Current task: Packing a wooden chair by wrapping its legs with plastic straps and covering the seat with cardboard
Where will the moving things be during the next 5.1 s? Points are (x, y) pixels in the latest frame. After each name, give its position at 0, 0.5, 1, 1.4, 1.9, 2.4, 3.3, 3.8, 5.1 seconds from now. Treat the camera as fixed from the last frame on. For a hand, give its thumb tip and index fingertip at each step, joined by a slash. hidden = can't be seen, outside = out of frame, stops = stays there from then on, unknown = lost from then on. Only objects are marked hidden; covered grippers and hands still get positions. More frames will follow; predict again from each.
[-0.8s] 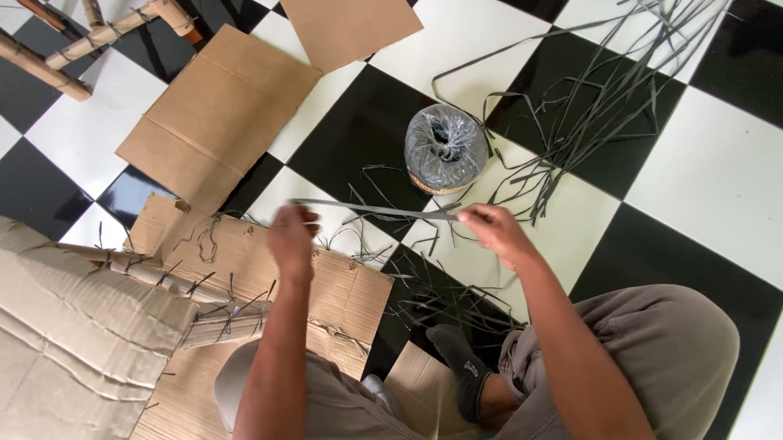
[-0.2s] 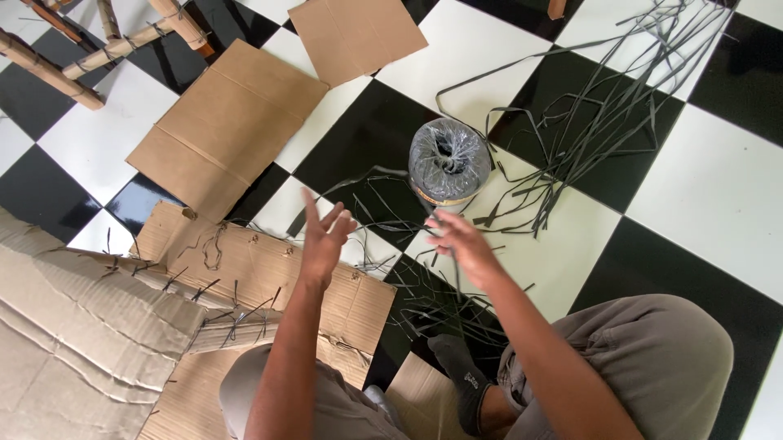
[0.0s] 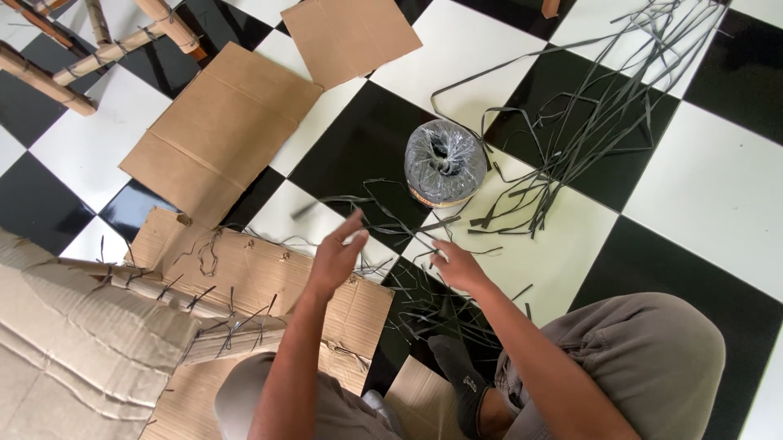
long gray plastic strap: hidden (561, 158) (554, 163) (548, 175) (524, 190) (509, 200) (439, 208) (412, 221) (443, 226)
left hand: (366, 235)/(358, 210) (390, 255)/(393, 232) (387, 267)/(390, 244) (393, 266)/(395, 244) (398, 268)/(406, 248) (413, 279)/(421, 258) (398, 245)/(409, 260) (388, 235)/(397, 250) (370, 234)/(376, 239)
right hand: (433, 258)/(434, 244) (503, 234)/(517, 224) (516, 226)/(526, 217) (508, 223)/(513, 225) (483, 230)/(486, 229) (475, 248)/(477, 249) (379, 321)/(380, 323) (390, 377)/(392, 378) (502, 186)/(500, 190)

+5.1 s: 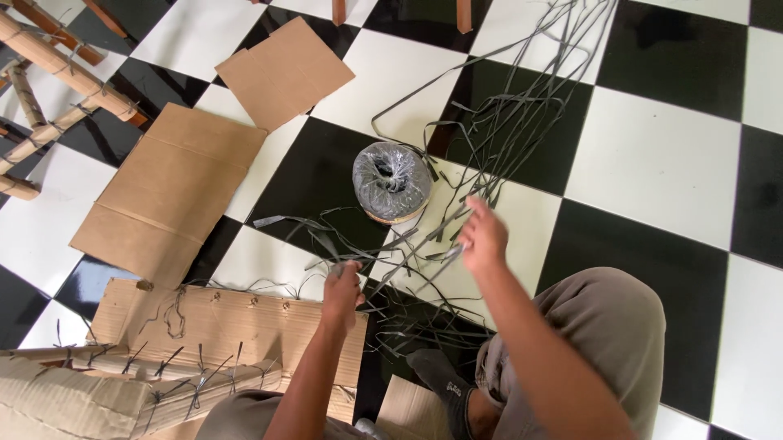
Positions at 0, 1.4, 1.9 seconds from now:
long gray plastic strap: (422, 244) (620, 162) (601, 151)
left hand: (351, 264)/(359, 267) (448, 240)/(444, 229) (462, 227)/(461, 207)
right hand: (472, 198)/(470, 201) (552, 277)/(563, 282) (562, 216)/(570, 213)

